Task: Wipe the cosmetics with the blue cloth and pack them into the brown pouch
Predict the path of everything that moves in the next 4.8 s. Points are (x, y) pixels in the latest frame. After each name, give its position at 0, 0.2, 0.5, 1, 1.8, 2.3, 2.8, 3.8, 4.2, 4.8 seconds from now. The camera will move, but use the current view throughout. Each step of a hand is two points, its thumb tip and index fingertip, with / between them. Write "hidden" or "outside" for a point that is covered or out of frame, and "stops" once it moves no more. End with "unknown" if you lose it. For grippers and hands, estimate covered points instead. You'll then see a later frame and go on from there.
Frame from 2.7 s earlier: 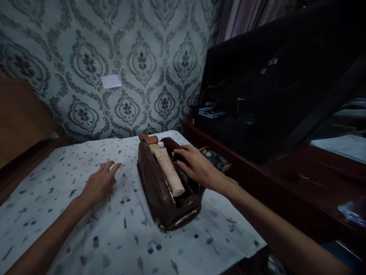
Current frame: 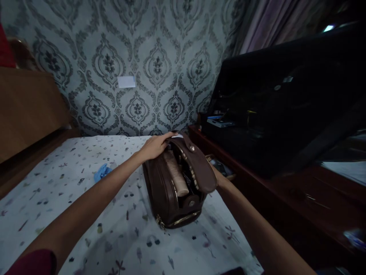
brown leather pouch: (176, 183) (177, 182) (174, 182) (175, 185) (172, 185) (167, 184) stops
left hand: (167, 143)/(176, 135) (164, 146)/(177, 140) (163, 146)/(176, 141) (163, 152)/(174, 148) (168, 154)/(174, 153) (167, 154)/(173, 156) unknown

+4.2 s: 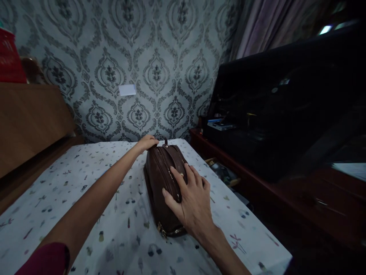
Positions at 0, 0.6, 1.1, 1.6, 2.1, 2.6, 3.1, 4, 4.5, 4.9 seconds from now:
right hand: (166, 187)/(171, 169) (163, 189)/(171, 168) (163, 190)/(171, 168) (162, 188)/(171, 168) (163, 188)/(169, 168) (161, 189)/(169, 169) (160, 192)/(169, 167) (159, 193)/(167, 164) (158, 184)/(163, 162) (158, 184)/(164, 162)

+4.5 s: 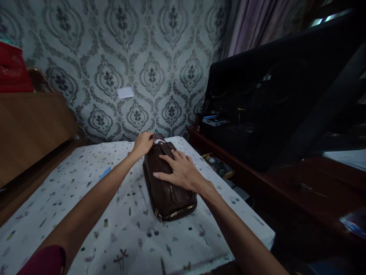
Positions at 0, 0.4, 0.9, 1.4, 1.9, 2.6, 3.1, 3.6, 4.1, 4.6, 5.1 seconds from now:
left hand: (154, 139)/(155, 140) (163, 143)/(163, 141) (164, 147)/(165, 143) (172, 142)/(170, 145) (174, 143)/(172, 147) (157, 142)/(154, 147) (164, 146)/(164, 147) (176, 144)/(169, 147) (173, 148)/(170, 148) (160, 147)/(154, 151) (164, 154)/(159, 159)
right hand: (153, 174)/(159, 156) (153, 174)/(160, 156) (161, 165)/(170, 156) (162, 172)/(170, 160) (163, 171)/(168, 159) (163, 172)/(164, 163) (164, 174)/(169, 161) (165, 177)/(170, 164) (164, 178)/(173, 160) (164, 179)/(169, 163) (164, 178)/(169, 162)

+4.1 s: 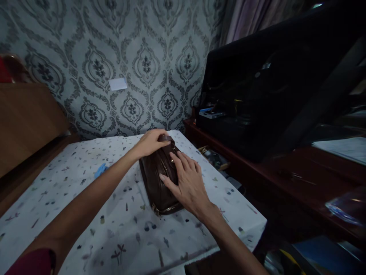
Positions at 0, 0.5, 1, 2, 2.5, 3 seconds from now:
left hand: (169, 142)/(167, 142) (156, 142)/(149, 145) (160, 148)/(155, 154) (177, 144)/(171, 147) (166, 150)/(161, 150) (165, 155)/(162, 159)
right hand: (161, 173)/(169, 154) (161, 173)/(166, 157) (160, 173)/(166, 157) (166, 181)/(173, 161) (171, 186)/(178, 165) (172, 186)/(178, 166)

